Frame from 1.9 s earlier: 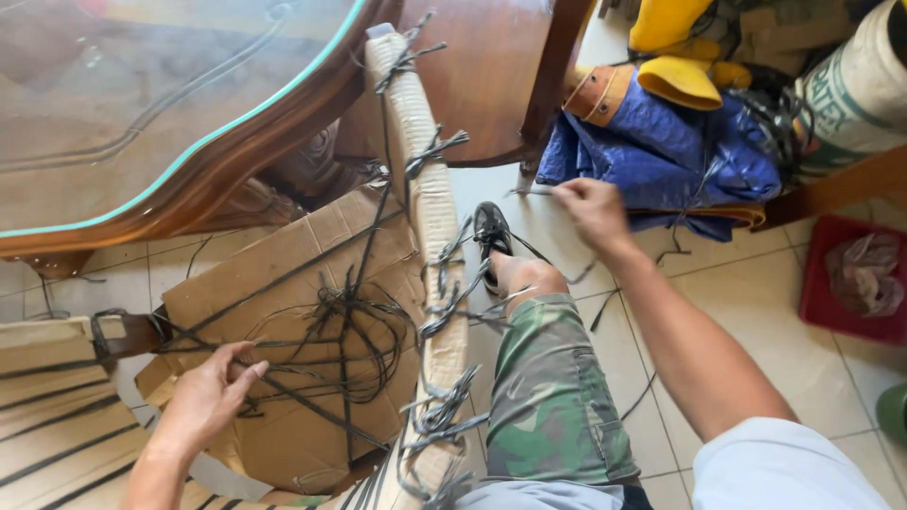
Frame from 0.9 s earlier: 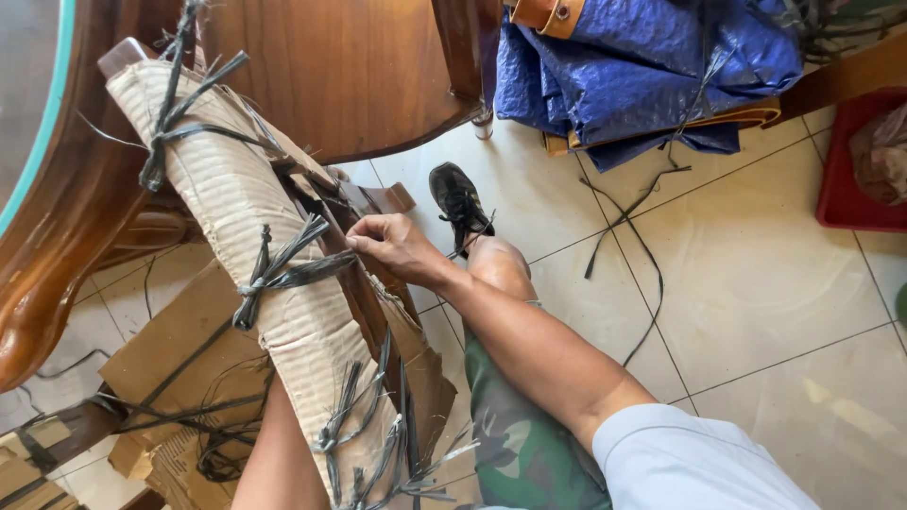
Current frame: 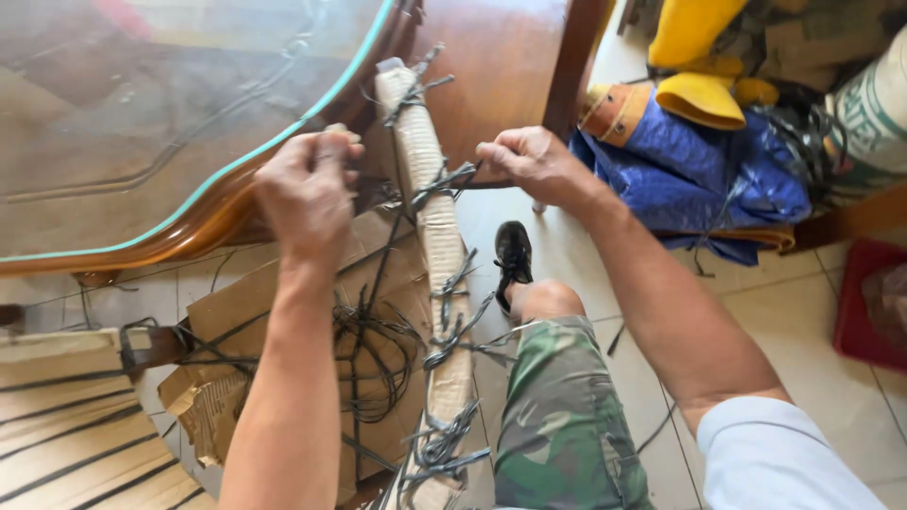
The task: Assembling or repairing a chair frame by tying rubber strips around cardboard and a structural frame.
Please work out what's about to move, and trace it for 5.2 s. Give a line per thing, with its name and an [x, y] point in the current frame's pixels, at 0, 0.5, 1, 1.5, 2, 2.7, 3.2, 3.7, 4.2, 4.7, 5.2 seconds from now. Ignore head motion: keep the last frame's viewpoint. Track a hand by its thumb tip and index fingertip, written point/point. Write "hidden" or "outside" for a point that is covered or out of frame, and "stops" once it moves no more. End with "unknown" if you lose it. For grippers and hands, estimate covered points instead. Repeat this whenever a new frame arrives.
black tie strip: [461, 170] [443, 136] [377, 135] [361, 145] [475, 191] [455, 135] [424, 83] [423, 98] [432, 85] [427, 113] [419, 120]
left hand: [339, 126]/[351, 141] [415, 126]/[426, 132] [413, 135]/[416, 140] [409, 130]/[411, 141] [408, 119]/[415, 135] [426, 103]/[432, 111] [452, 133]/[450, 143] [433, 72]/[427, 112] [421, 92]/[428, 112] [430, 94]/[431, 116] [415, 87]/[414, 126]
right hand: [485, 153]/[491, 175] [479, 98]/[477, 113] [454, 253]/[437, 272] [437, 227]/[423, 227] [539, 142]/[519, 157] [461, 93]/[463, 97] [419, 89]/[431, 88] [425, 71]/[420, 66] [459, 53]/[456, 63] [435, 86]/[415, 11] [416, 125]/[417, 93]

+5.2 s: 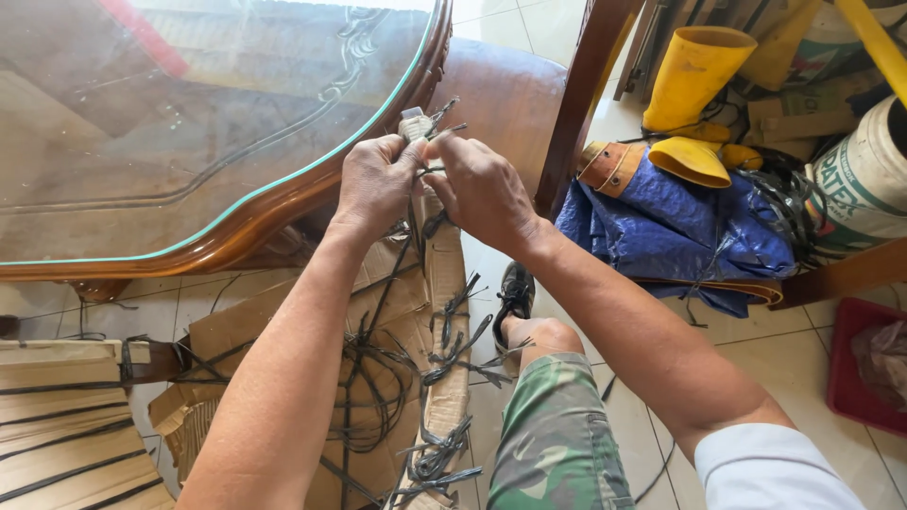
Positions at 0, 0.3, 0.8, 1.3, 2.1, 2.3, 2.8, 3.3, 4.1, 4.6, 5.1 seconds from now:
black tie strip: [429, 170] [412, 180] [426, 175] [431, 178] [427, 191] [428, 190] [427, 191] [433, 188] [446, 187] [446, 184] [424, 168]
left hand: [427, 143]/[424, 175] [397, 136]/[410, 143] [441, 190]/[420, 188] [410, 185]/[402, 193] [403, 212]/[405, 225] [406, 213]/[405, 228] [404, 214]/[398, 228] [415, 175]/[415, 200] [443, 192]/[445, 182] [449, 198]/[450, 187] [437, 192]/[443, 189]
right hand: [426, 174]/[429, 148] [425, 178]/[430, 180] [434, 167]/[432, 174] [437, 168]/[434, 171] [441, 179]/[444, 193] [447, 176]/[449, 192] [447, 178]/[448, 192] [447, 177]/[446, 191] [450, 183]/[453, 199] [449, 179]/[449, 195] [433, 165]/[422, 157]

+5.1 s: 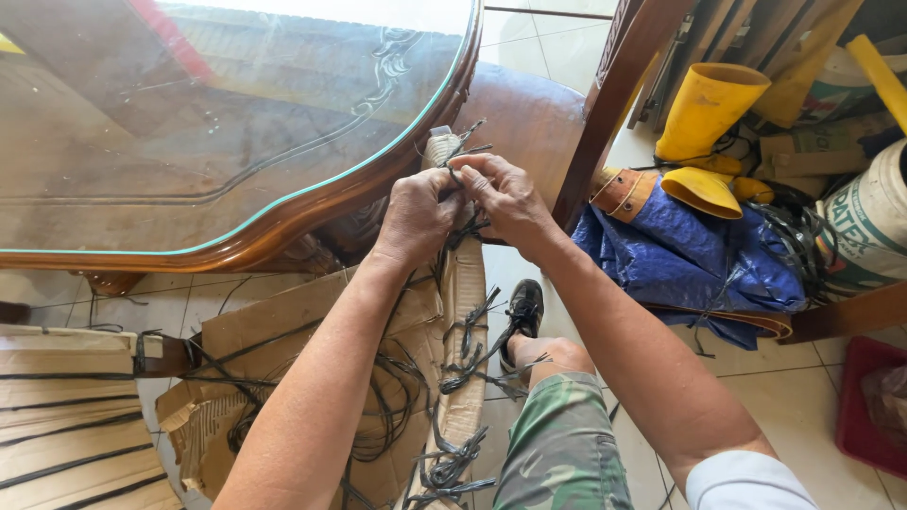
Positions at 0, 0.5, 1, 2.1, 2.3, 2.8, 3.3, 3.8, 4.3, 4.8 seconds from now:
black tie strip: [453, 173] [457, 183] [440, 176] [450, 174] [445, 173] [450, 185] [456, 180] [460, 185] [460, 187] [454, 191]
left hand: [463, 196]/[469, 193] [472, 198]/[472, 193] [456, 178]/[454, 177] [451, 195]/[432, 150] [450, 194]/[431, 152] [446, 198]/[440, 152] [450, 186]/[452, 184] [454, 195]/[456, 182] [448, 194]/[447, 186] [436, 203]/[432, 188]
right hand: [463, 170]/[451, 163] [470, 173]/[464, 181] [468, 177]/[462, 187] [458, 180]/[460, 176] [457, 181]/[449, 179] [458, 187]/[456, 187] [459, 179]/[457, 188] [459, 175]/[458, 188] [457, 179]/[457, 186] [469, 176]/[468, 188]

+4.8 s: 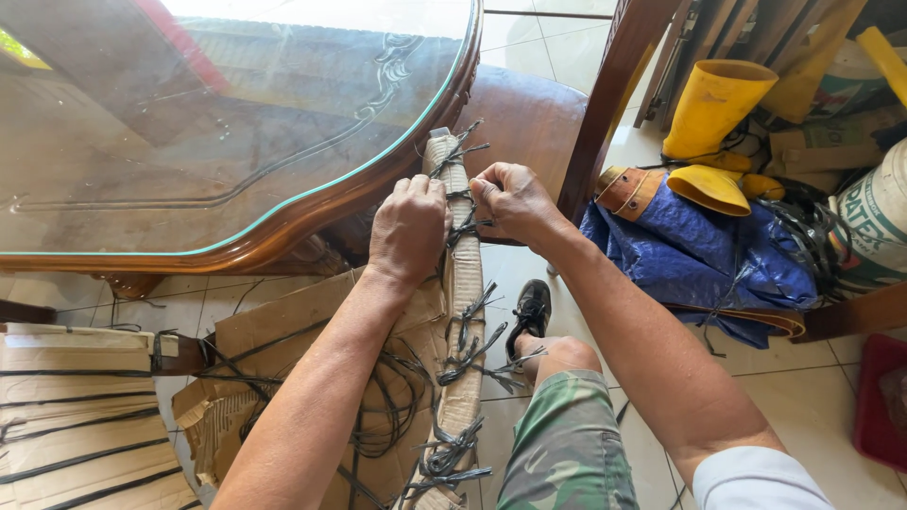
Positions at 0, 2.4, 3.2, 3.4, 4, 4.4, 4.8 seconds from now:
black tie strip: [458, 195] [513, 108] stops
left hand: [442, 208]/[437, 194] outside [156, 315]/[174, 318] [172, 325]/[196, 338] [135, 326]/[147, 348] [116, 325]/[130, 335] [138, 323]/[151, 332]
right hand: [473, 180]/[473, 192] [528, 345]/[534, 324] [608, 250]/[601, 246] [550, 202]/[549, 198] [323, 273]/[322, 278] [379, 278]/[376, 271] [364, 265]/[370, 269]

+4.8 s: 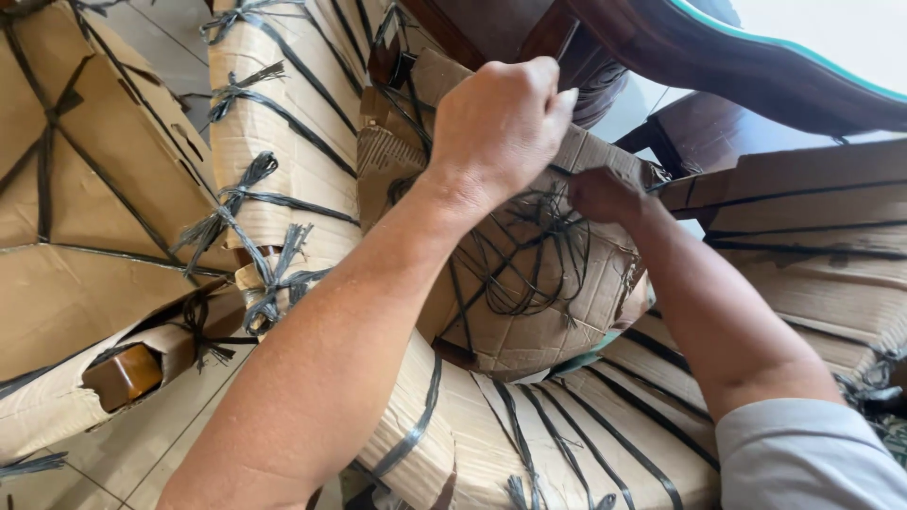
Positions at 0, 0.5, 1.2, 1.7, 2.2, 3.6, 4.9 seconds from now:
black tie strip: [564, 203] [623, 126] [708, 148] [691, 164] [672, 166] [716, 142] [661, 126]
left hand: [560, 89]/[547, 108] [615, 121]/[599, 150] [718, 158]/[684, 120] [670, 192]/[699, 117] [685, 155]/[664, 156] [709, 149]/[700, 167] [657, 102]/[644, 121]
right hand: [580, 199]/[574, 204] [637, 140]/[630, 131] [710, 173]/[686, 184] [717, 164]/[697, 145] [699, 169]/[697, 160] [805, 92]/[717, 124] [690, 165]/[676, 159]

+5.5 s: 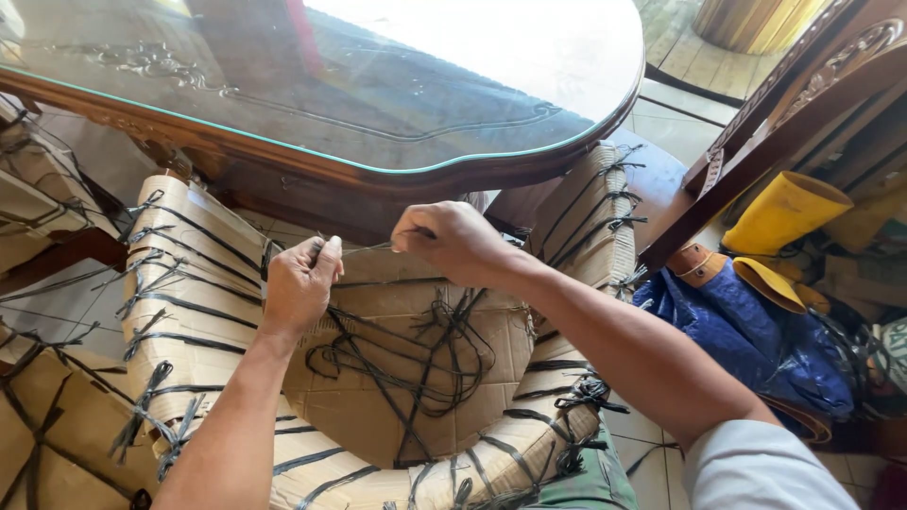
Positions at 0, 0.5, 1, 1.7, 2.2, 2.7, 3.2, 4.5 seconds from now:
black tie strip: [366, 248] [702, 266] [604, 355] [558, 330] [536, 329] [573, 303] [642, 278] [653, 229]
left hand: [335, 242]/[338, 278] [333, 251]/[333, 274] [348, 256]/[357, 281] [481, 336]/[473, 343] [507, 320]/[501, 322] [521, 268]/[516, 275] [579, 200]/[576, 206] [638, 235]/[648, 234]
right hand: [402, 243]/[397, 249] [809, 210]/[795, 215] outside [570, 339]/[565, 339] [544, 328]/[538, 327] [583, 310]/[579, 314] [662, 277]/[654, 287] [668, 212]/[662, 223]

